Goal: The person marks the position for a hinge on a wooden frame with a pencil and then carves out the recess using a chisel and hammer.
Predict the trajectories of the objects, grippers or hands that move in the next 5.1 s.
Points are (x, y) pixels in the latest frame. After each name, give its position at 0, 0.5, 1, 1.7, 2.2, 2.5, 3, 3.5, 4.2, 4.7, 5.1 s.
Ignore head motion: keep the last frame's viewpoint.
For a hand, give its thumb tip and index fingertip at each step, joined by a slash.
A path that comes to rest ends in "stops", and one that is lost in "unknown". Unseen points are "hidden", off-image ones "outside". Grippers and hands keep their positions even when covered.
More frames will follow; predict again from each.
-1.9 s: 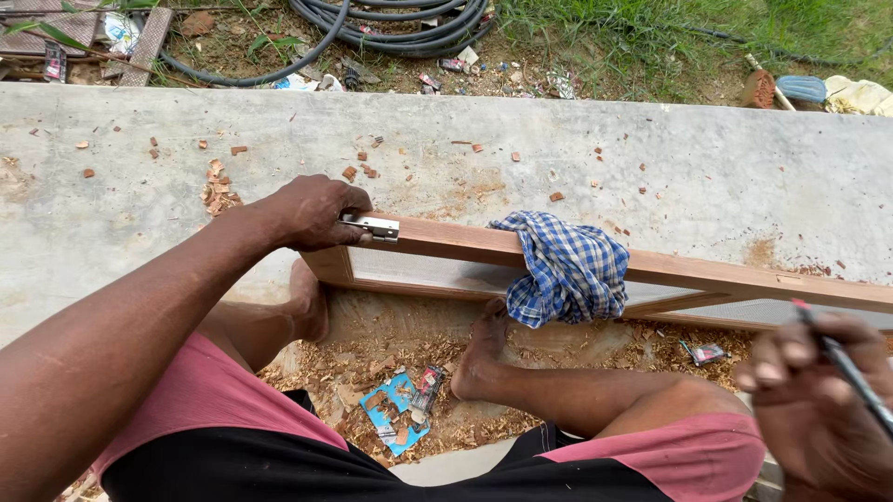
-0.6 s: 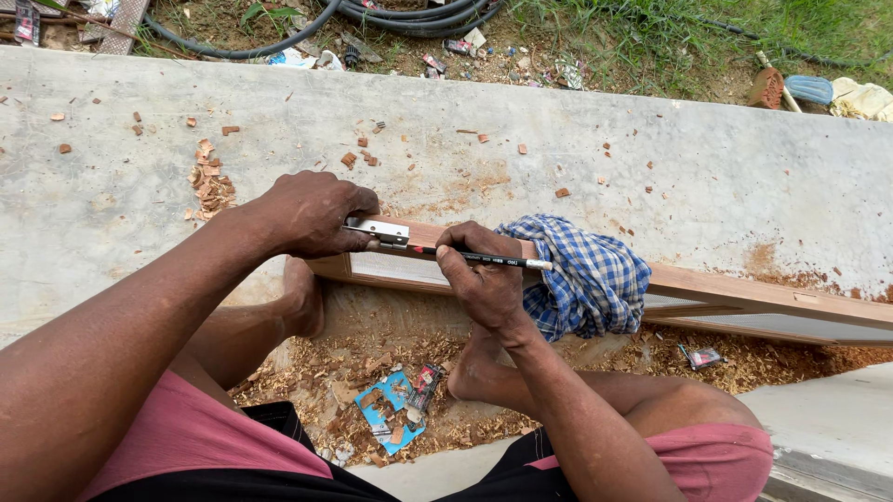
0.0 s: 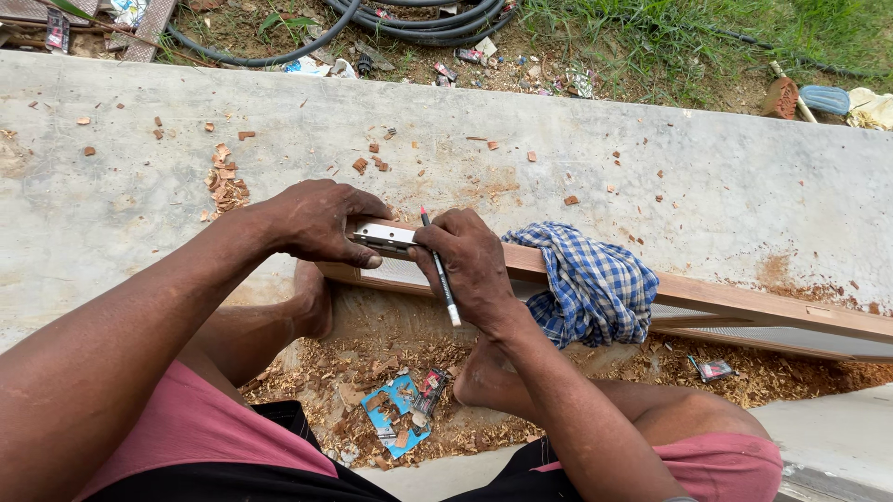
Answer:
silver metal hinge: (384, 237) (448, 249) (453, 248) (451, 249) (452, 249) (451, 249) (444, 251) (437, 246) stops
black pencil with red tip: (441, 268) (504, 278) (503, 282) (506, 282) (506, 281) (506, 283) (525, 269) (498, 201) (479, 200) (529, 201) (484, 202)
left hand: (373, 272)/(386, 221) (408, 279)/(403, 231) (421, 266)/(414, 234) (422, 267)/(410, 241) (430, 268)/(408, 246) (438, 267)/(413, 245) (426, 269)/(404, 255) (417, 264)/(406, 242) stops
right hand: (412, 251)/(417, 243) (473, 260)/(479, 248) (472, 260)/(479, 250) (472, 264)/(481, 250) (474, 263)/(480, 251) (473, 265)/(480, 253) (486, 252)/(491, 230) (458, 214)/(453, 213) (438, 218)/(436, 222) (487, 226)/(487, 227) (443, 223)/(443, 222)

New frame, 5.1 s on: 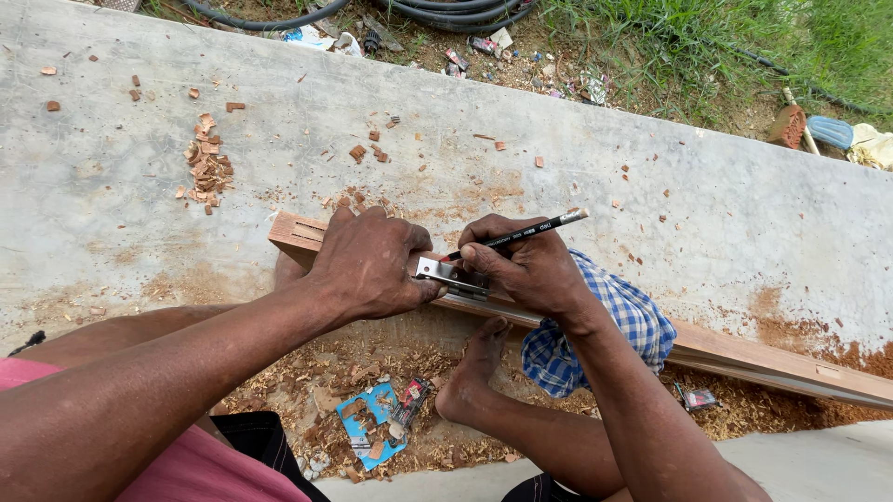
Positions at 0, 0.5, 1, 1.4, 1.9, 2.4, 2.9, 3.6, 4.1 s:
black pencil with red tip: (513, 236) (543, 234) (572, 271) (514, 275) (603, 276) (554, 327) (549, 331) (556, 335) (482, 408)
left hand: (436, 292)/(421, 263) (432, 293)/(420, 263) (432, 292)/(411, 259) (431, 293)/(411, 258) (429, 288)/(410, 252) (436, 287)/(421, 248) stops
right hand: (465, 255)/(464, 250) (492, 254)/(491, 255) (519, 264)/(517, 254) (480, 280)/(494, 260) (569, 261)/(552, 242) (527, 308)/(525, 294) (527, 311)/(522, 302) (533, 312)/(530, 302) (457, 446)/(473, 374)

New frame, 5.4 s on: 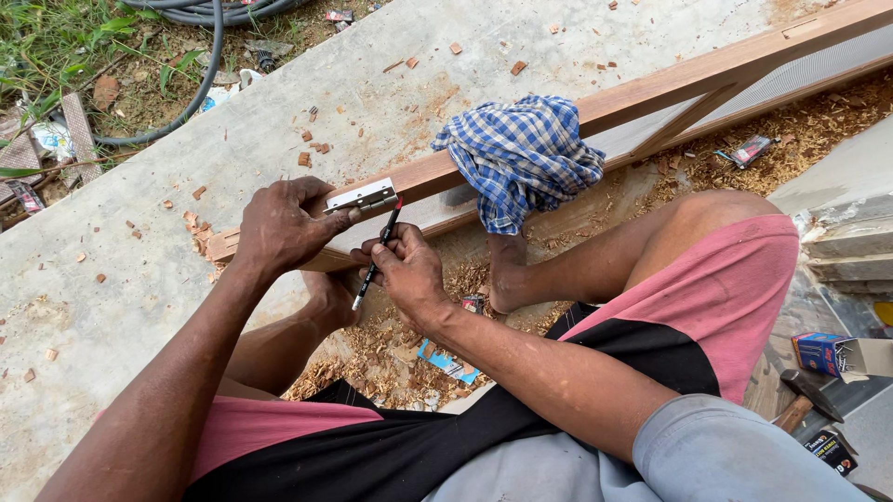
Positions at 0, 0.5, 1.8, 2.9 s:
black pencil with red tip: (378, 254) (322, 284) (295, 304) outside
wooden frame with mesh panels: (663, 114) (663, 114) (663, 114) (626, 105)
left hand: (355, 218)/(331, 204) (353, 218)/(328, 203) (356, 217)/(332, 203) (297, 208)/(289, 179)
right hand: (378, 249)/(376, 238) (321, 274)/(318, 262) (282, 288)/(282, 284) (892, 186)/(883, 168)

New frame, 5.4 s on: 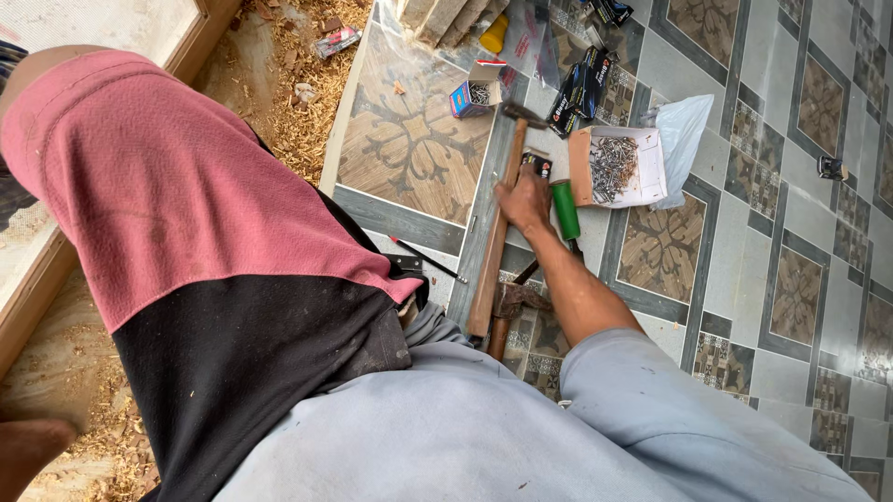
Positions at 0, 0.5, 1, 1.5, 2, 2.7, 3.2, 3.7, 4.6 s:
wooden frame with mesh panels: hidden hidden hidden (182, 16) (182, 13) outside outside outside outside
blue and white checked cloth: (11, 153) (11, 153) (11, 153) outside (39, 180) outside (155, 480) (24, 447) (22, 457)
right hand: (499, 188)/(519, 175) (520, 225)/(527, 223) (427, 244)/(433, 224) (34, 198)/outside (55, 141)/outside outside (361, 475)/(242, 499) outside outside

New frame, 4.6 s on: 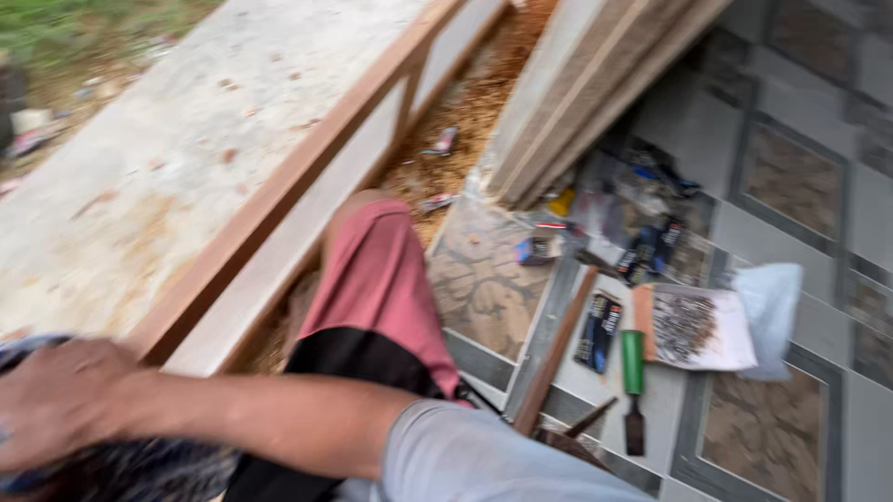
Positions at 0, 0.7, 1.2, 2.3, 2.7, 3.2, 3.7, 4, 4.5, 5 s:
wooden frame with mesh panels: (366, 132) (381, 124) (391, 145) (360, 149) (341, 145) (326, 151) (292, 190) stops
blue and white checked cloth: (98, 453) (86, 417) outside (93, 417) (90, 411) (102, 389) (183, 371) (204, 353) (28, 372) (28, 372)
green-handled chisel: (633, 388) (633, 388) (633, 388) (633, 388) (633, 388) (633, 388) (633, 388) (633, 388) (604, 373) (619, 396)
left hand: (215, 374)/(166, 276) (59, 441)/outside (1, 411)/(8, 281) (80, 404)/(16, 299) (63, 365)/(47, 306) (108, 376)/(63, 260) (202, 382)/(200, 325) (219, 380)/(224, 334) (220, 369)/(228, 334) (254, 400)/(278, 354)
right hand: (80, 351)/(95, 340) (266, 226)/(230, 225) (259, 207)/(228, 197) (252, 247)/(237, 225) (241, 244)/(232, 222) (254, 230)/(245, 221) (410, 323)/(428, 282) (538, 386)/(562, 371) (568, 382)/(586, 373) (631, 421)/(642, 415)

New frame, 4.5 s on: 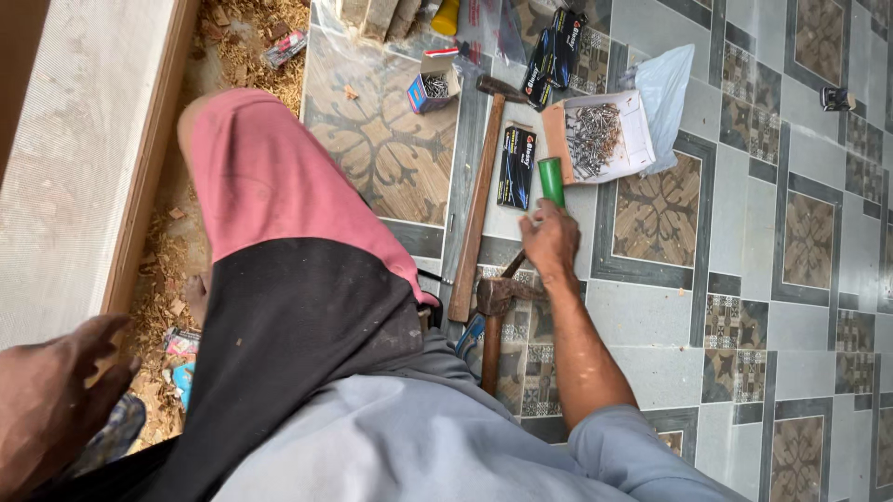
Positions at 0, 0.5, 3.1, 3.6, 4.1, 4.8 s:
green-handled chisel: (555, 202) (571, 213) hidden hidden outside outside
hammer with long wooden handle: (479, 198) (479, 198) (447, 150) (111, 76) outside hidden
left hand: (133, 357)/(119, 315) (185, 388)/(185, 327) unknown
right hand: (520, 219)/(535, 203) (582, 231)/(591, 222) (419, 173)/(448, 154) (228, 193)/(215, 130) (59, 218)/outside outside

